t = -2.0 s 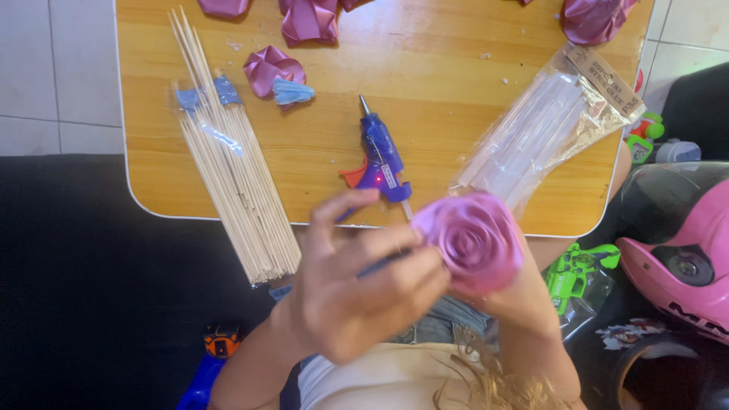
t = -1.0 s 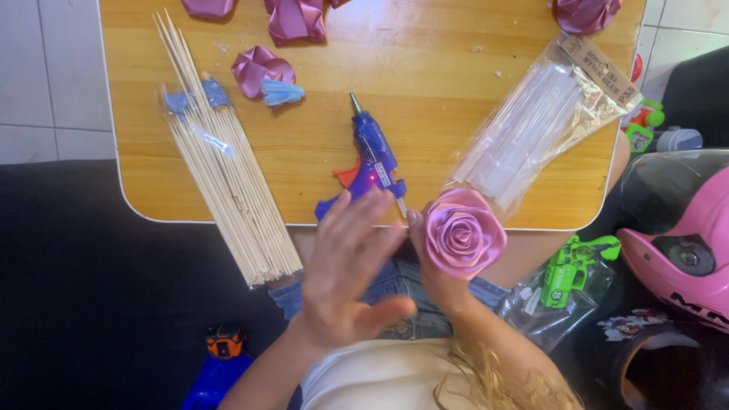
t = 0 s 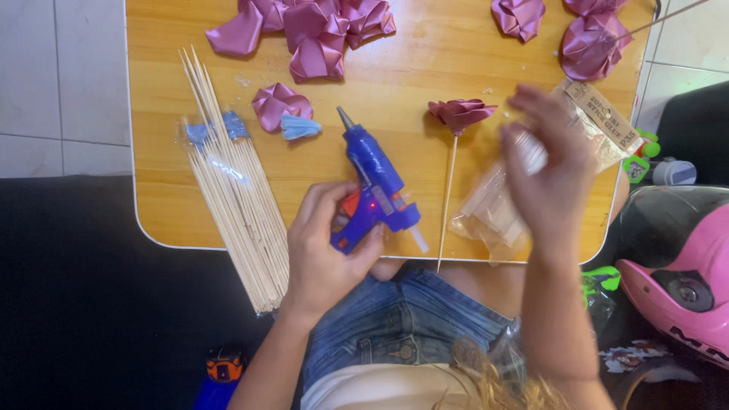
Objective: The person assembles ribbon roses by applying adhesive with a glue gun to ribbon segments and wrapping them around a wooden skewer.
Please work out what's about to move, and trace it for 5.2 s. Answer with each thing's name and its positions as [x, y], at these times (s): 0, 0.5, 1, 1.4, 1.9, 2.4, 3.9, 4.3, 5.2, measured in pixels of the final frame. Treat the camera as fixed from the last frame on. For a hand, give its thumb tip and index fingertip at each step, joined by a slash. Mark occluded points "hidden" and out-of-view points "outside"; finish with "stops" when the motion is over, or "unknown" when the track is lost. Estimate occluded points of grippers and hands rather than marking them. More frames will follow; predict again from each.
pink ribbon rose on a skewer: [461, 115] [461, 115] [461, 115] [461, 115] [461, 115] [461, 115] [461, 115] [461, 115] [465, 252]
blue hot glue gun: [375, 186] [341, 176] [355, 184] [401, 198] [401, 199] [357, 187] [385, 175] stops
pink satin ribbon petal: [519, 16] outside [505, 10] [461, 80] [450, 89] [448, 111] [444, 174] [428, 199] [432, 306]
pink satin ribbon petal: [515, 27] [514, 7] [464, 28] [478, 37] stops
left hand: [377, 227]/[357, 190] [366, 200]/[350, 193] [375, 212]/[363, 200] [419, 221]/[389, 215] [419, 218]/[386, 217] [376, 207]/[352, 211] [380, 210]/[368, 175] [418, 211]/[421, 205] [426, 300]/[418, 304]
right hand: [508, 121]/[515, 97] [517, 7]/outside [520, 34]/[529, 23] [484, 106]/[493, 92] [473, 117]/[483, 102] [471, 139]/[481, 125] [472, 172]/[469, 167] [482, 153]/[477, 130] [479, 261]/[461, 222]

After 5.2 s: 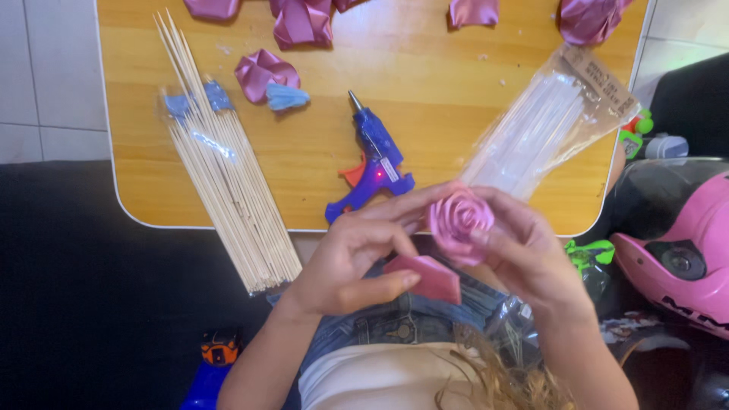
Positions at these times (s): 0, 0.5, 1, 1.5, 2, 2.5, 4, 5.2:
pink ribbon rose on a skewer: [460, 223] [413, 314] [384, 349] [371, 360] [376, 354] [365, 355] [370, 353] [436, 222]
pink satin ribbon petal: [426, 278] [356, 274] [350, 308] [370, 331] [385, 329] [380, 334] hidden hidden
left hand: [421, 275]/[413, 279] [348, 287]/[348, 264] [340, 321]/[344, 297] [355, 347]/[364, 322] [362, 348]/[376, 330] [370, 353]/[370, 340] [366, 333]/[368, 311] [436, 249]/[428, 237]
right hand: [474, 238]/[455, 199] [415, 326]/[403, 277] [397, 340]/[388, 302] [394, 356]/[401, 317] [391, 352]/[405, 304] [384, 356]/[399, 307] [417, 338]/[419, 304] [439, 245]/[435, 249]

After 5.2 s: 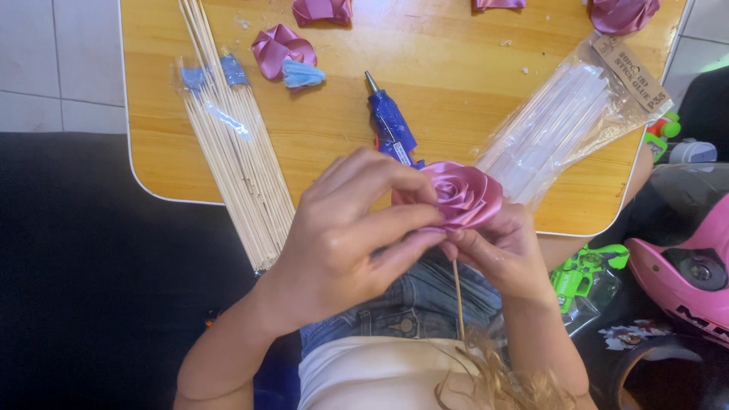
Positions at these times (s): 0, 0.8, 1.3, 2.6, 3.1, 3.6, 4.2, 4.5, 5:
pink ribbon rose on a skewer: [452, 196] [496, 256] [452, 282] [511, 206] [520, 53] [468, 120] [450, 117] stops
blue hot glue gun: [391, 128] [391, 128] [391, 128] [391, 128] [391, 128] [394, 141] [366, 147] [374, 158] [392, 180]
left hand: [448, 230]/[441, 217] [470, 282]/[487, 278] [434, 370]/[455, 320] [420, 264]/[438, 229] [452, 197]/[467, 229] [403, 189]/[370, 133] [391, 164]/[376, 168] [392, 171]/[386, 181] [409, 188]/[385, 206]
right hand: [450, 231]/[445, 237] [442, 244]/[443, 187] [438, 203]/[442, 184] [455, 208]/[479, 224] [470, 179]/[480, 163] [502, 116]/[502, 125] [485, 109]/[485, 110] [476, 111]/[480, 115] [490, 102]/[507, 116]

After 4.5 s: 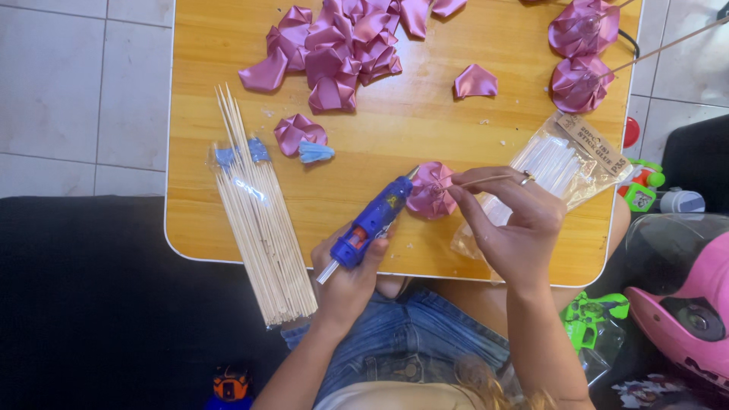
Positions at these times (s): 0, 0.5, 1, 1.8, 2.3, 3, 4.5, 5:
blue hot glue gun: [372, 221] [389, 238] [398, 231] stops
left hand: [387, 234]/[383, 241] [403, 247]/[383, 262] [413, 240]/[386, 257] [413, 241]/[385, 260] [410, 242]/[381, 263] [409, 240]/[378, 261] [411, 237]/[386, 255] [413, 240]/[388, 258]
right hand: [453, 185]/[457, 189] [463, 178]/[478, 190] [463, 180]/[479, 193] [476, 181]/[478, 188] [478, 184]/[480, 199] [491, 190]/[485, 208] [473, 189]/[473, 199] [475, 188]/[470, 195]

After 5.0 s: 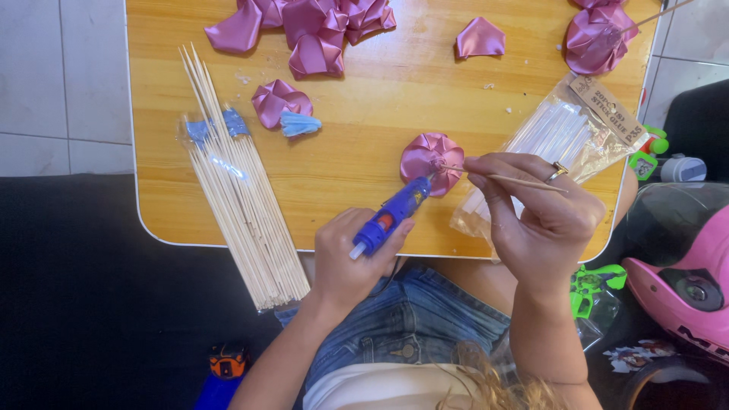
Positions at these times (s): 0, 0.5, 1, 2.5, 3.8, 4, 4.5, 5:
pink ribbon rose on a skewer: [432, 164] [432, 165] [434, 163] [429, 158] [447, 172] [476, 156] [535, 25] outside
blue hot glue gun: [392, 215] [387, 211] [387, 211] [381, 207] [380, 192] stops
left hand: [408, 222]/[381, 241] [403, 218]/[373, 239] [406, 218]/[375, 238] [399, 213]/[367, 236] [363, 220]/[362, 214] [346, 234]/[341, 253] [332, 221]/[327, 221] [333, 215]/[331, 216]
right hand: [478, 165]/[472, 172] [482, 168]/[470, 177] [482, 171]/[467, 173] [488, 176]/[454, 170] [605, 154]/[600, 150] [638, 151]/[638, 149] [665, 7]/[663, 19] unknown

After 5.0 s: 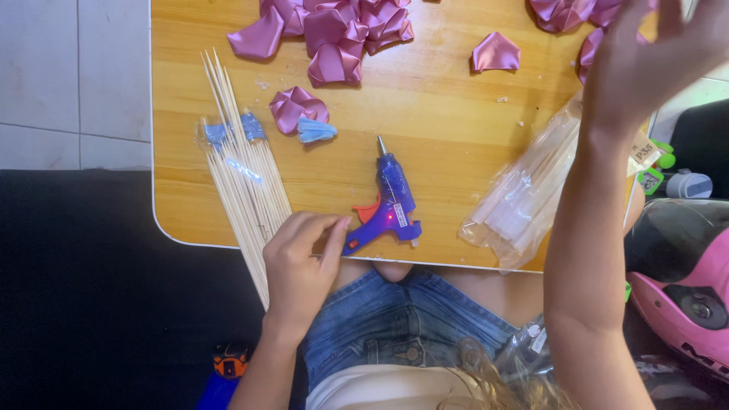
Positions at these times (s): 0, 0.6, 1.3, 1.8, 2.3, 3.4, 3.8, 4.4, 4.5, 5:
blue hot glue gun: [394, 199] [416, 202] [423, 213] [423, 213] [423, 213] [423, 213] [429, 207] [402, 223] [378, 221] [320, 263]
single wooden skewer: hidden hidden [263, 106] [287, 110] [448, 61] [385, 178] [426, 204] stops
left hand: [347, 222]/[345, 223] [397, 231]/[378, 221] [289, 219]/[217, 201] [290, 223]/[219, 205] [289, 224]/[215, 204] [361, 219]/[350, 203] [391, 225]/[401, 196] [405, 248]/[382, 228] [387, 243]/[364, 229] [323, 266]/[315, 245]

